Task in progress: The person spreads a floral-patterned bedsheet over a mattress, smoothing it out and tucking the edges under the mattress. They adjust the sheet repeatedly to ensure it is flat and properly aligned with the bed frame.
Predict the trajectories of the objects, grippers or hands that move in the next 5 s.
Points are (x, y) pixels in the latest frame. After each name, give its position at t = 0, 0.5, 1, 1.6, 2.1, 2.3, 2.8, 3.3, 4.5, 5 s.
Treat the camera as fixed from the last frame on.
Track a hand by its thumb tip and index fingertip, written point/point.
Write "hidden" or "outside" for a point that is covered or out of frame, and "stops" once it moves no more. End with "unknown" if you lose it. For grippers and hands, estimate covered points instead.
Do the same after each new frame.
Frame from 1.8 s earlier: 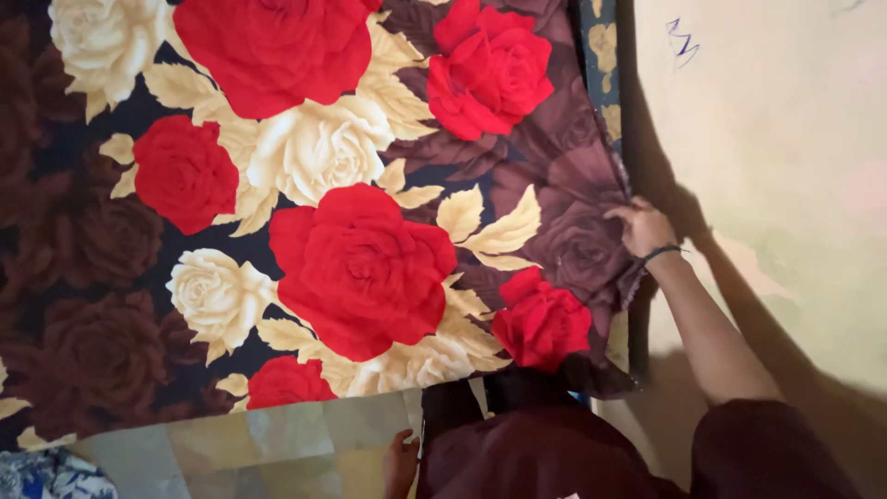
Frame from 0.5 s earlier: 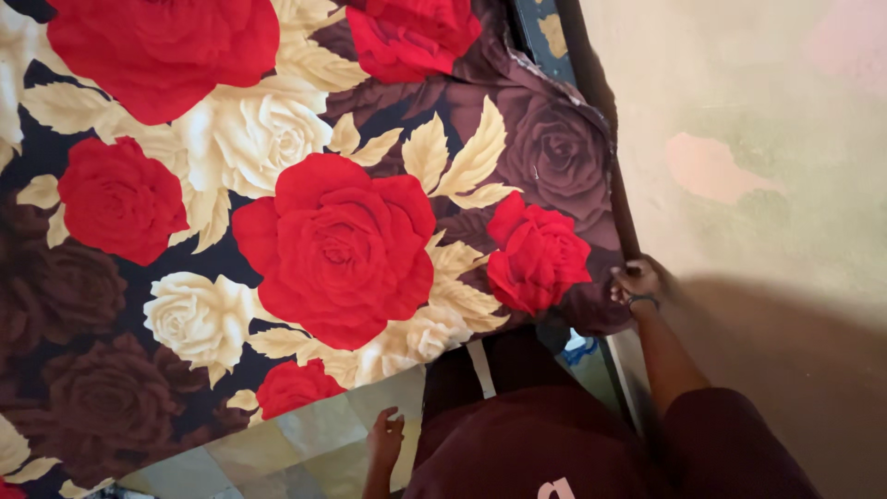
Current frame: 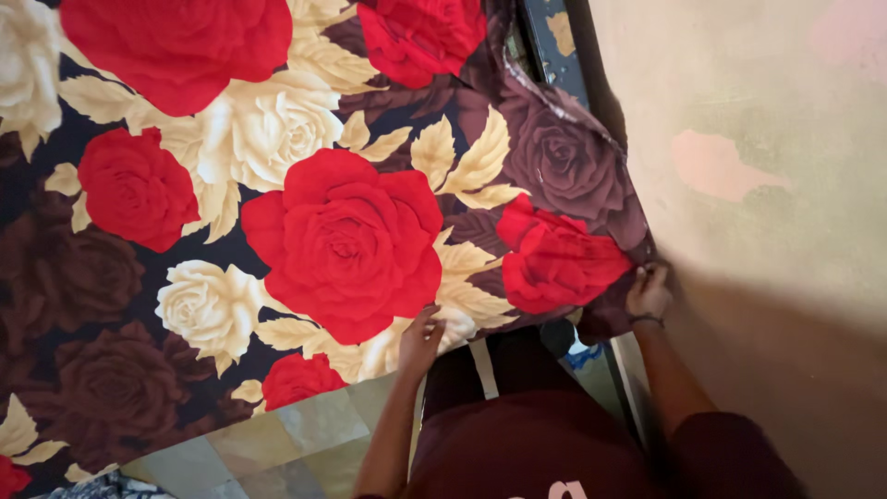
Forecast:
floral bedsheet: (305, 201) (294, 196) (279, 174) (286, 186) (271, 151) (277, 111) (292, 85) (293, 62) (294, 81) (306, 149)
left hand: (443, 324)/(438, 309) (475, 255)/(469, 234) (477, 233)/(474, 218) (443, 236)/(437, 220) (417, 167)/(410, 156) (425, 24)/(422, 16) outside outside outside outside
right hand: (637, 261)/(648, 258) (603, 203)/(615, 200) (504, 93)/(517, 76) (541, 60)/(574, 37) (537, 13)/(572, 17) (539, 12)/(564, 23) (536, 17)/(559, 33) (536, 11)/(564, 17) (541, 11)/(567, 13) (547, 7)/outside

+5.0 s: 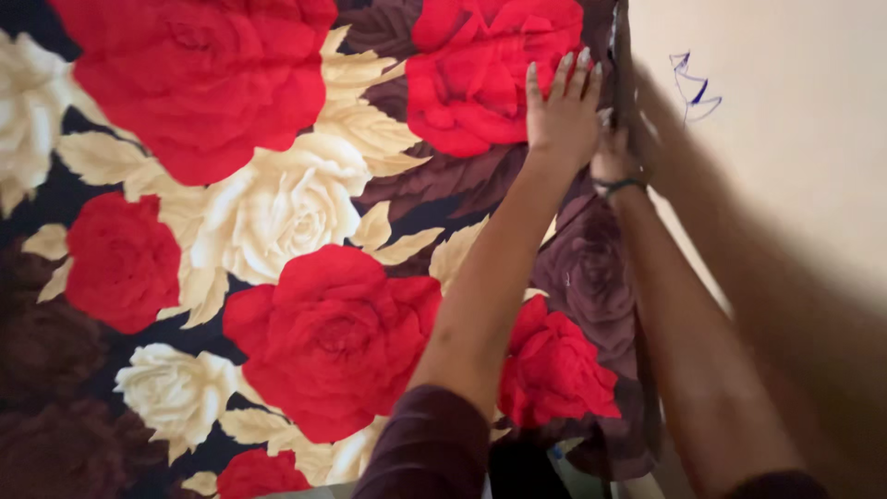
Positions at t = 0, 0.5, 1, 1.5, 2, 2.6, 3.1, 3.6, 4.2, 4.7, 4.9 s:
floral bedsheet: (305, 243) (292, 269) (299, 284) (304, 293) (273, 314) (59, 360) outside outside (97, 419) (55, 447) (102, 178)
left hand: (605, 110)/(597, 65) (621, 328)/(589, 322) (691, 348)/(676, 328) (646, 401)/(644, 389) (540, 468)/(541, 462) outside outside outside outside outside (380, 490)/(373, 473)
right hand: (596, 125)/(622, 119) (635, 383)/(657, 374) (669, 411)/(681, 391) (663, 460)/(704, 434) outside/(696, 471) outside outside/(530, 482) outside outside/(661, 494) outside outside/(614, 494)

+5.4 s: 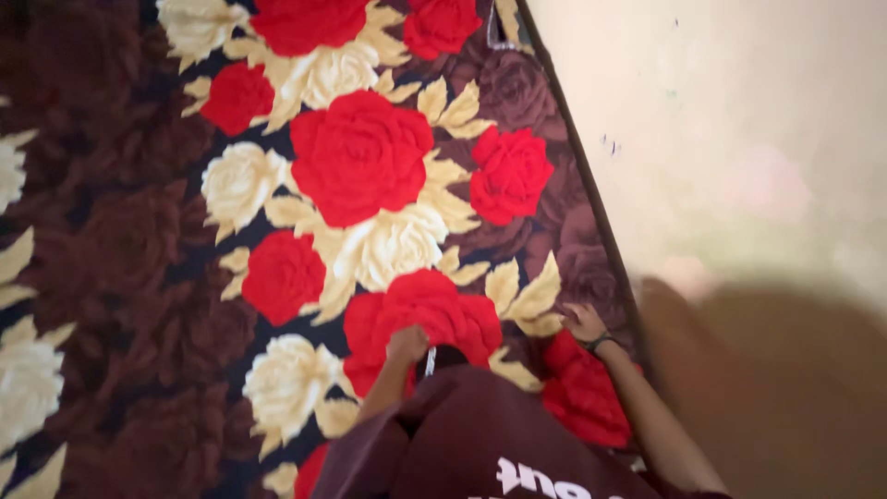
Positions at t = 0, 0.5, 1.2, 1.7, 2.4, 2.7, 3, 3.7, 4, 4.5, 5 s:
floral bedsheet: (298, 243) (298, 243) (298, 243) (298, 243) (366, 224) (350, 221) (342, 214) (364, 227) (388, 234) (390, 231) (402, 226)
left hand: (428, 336)/(423, 337) (421, 292)/(406, 277) (435, 278)/(364, 262) (432, 301)/(359, 283) (428, 313)/(352, 299) (416, 338)/(340, 319) (390, 318)/(372, 302) (543, 159)/(538, 158) (578, 164)/(573, 154) (566, 178)/(566, 162) (574, 181)/(567, 175)
right hand: (554, 309)/(556, 291) (579, 281)/(598, 249) (616, 291)/(655, 255) (605, 295)/(650, 256) (614, 167)/(628, 160) (595, 181)/(608, 182) (586, 201)/(599, 205) (575, 212)/(587, 218) (567, 220)/(591, 228) (575, 219)/(583, 226) (580, 216)/(575, 210)

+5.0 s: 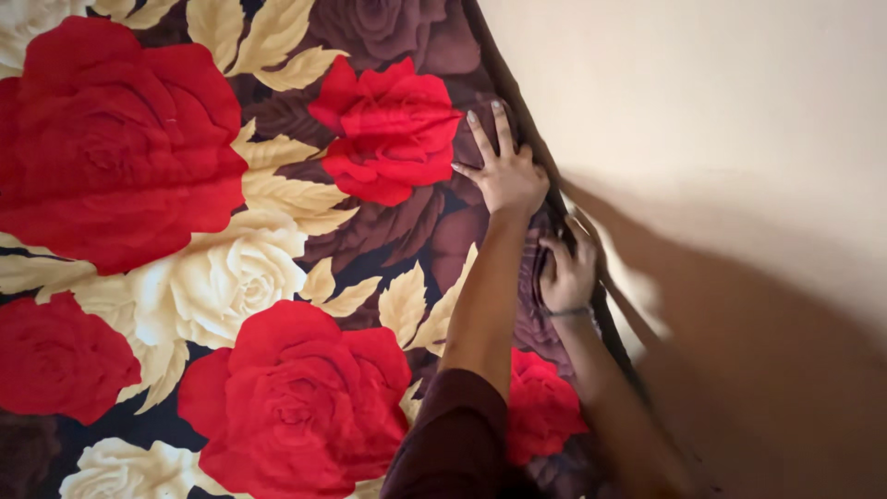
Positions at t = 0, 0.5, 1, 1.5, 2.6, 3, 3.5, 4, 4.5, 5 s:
floral bedsheet: (277, 263) (285, 271) (284, 279) (256, 273) (250, 213) (252, 205) (252, 208) (239, 221) (240, 256) (254, 264)
left hand: (538, 167)/(525, 153) (534, 157)/(517, 126) (533, 156)/(516, 120) (513, 134)/(497, 101) outside outside outside outside (420, 189)/(407, 162) (506, 129)/(486, 86)
right hand: (556, 245)/(547, 236) (572, 253)/(567, 255) (538, 285)/(572, 260) (529, 193)/(528, 202) (533, 186)/(534, 201) (535, 190)/(536, 204) (534, 194)/(534, 209) stops

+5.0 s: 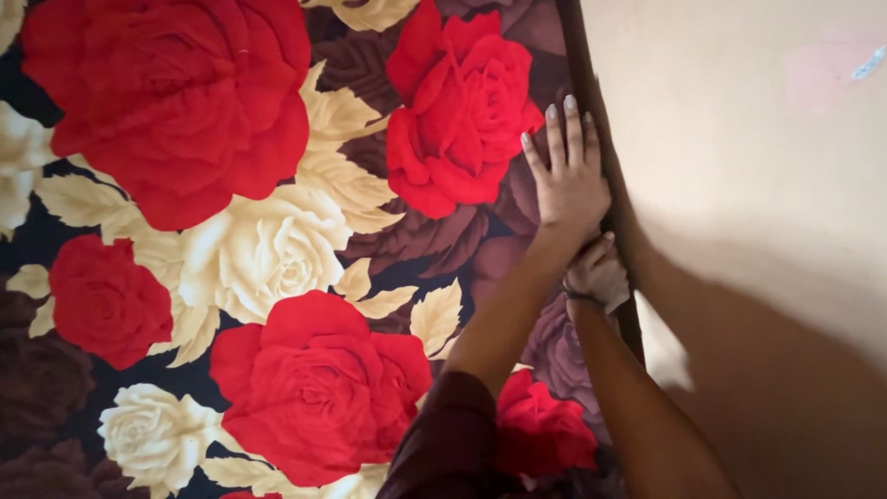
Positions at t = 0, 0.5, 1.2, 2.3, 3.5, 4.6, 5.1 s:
floral bedsheet: (298, 249) (290, 250) (289, 250) (236, 140) (241, 89) (288, 78) (287, 98)
left hand: (592, 166)/(582, 115) (595, 150)/(584, 137) (401, 301)/(335, 284) (361, 93)/(359, 94) (385, 70)/(283, 83) (386, 73)/(286, 80) (388, 85)/(291, 91)
right hand: (606, 232)/(590, 250) (606, 225)/(594, 240) (608, 227)/(598, 242) outside/(559, 11) outside (504, 109)/(551, 51) (531, 143)/(579, 74)

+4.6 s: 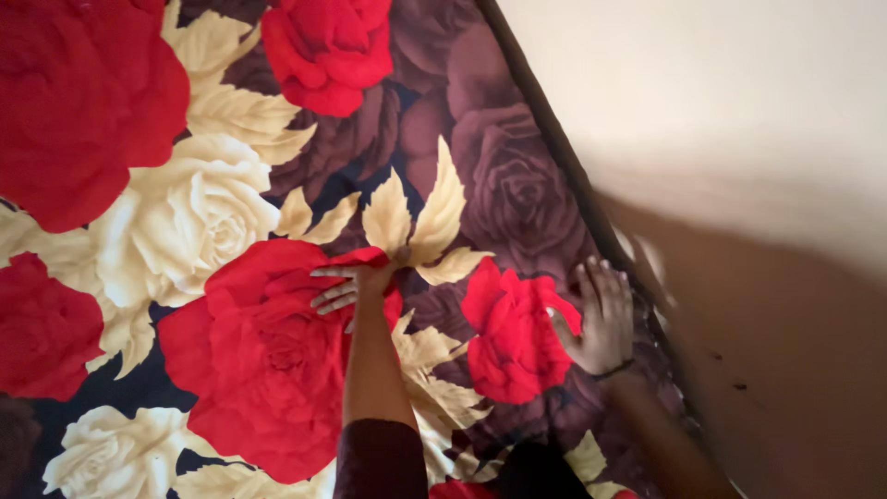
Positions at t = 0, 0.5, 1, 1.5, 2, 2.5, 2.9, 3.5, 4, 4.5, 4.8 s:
floral bedsheet: (298, 249) (298, 262) (328, 305) (332, 324) outside stops
left hand: (404, 245)/(314, 274) (406, 250)/(318, 278) (406, 251)/(357, 267) (400, 254)/(340, 270) (352, 454)/(309, 451) outside outside outside outside outside outside
right hand: (550, 305)/(580, 261) (561, 294)/(591, 243) (558, 297)/(592, 243) (561, 297)/(589, 244) outside/(606, 486) outside outside outside outside outside outside

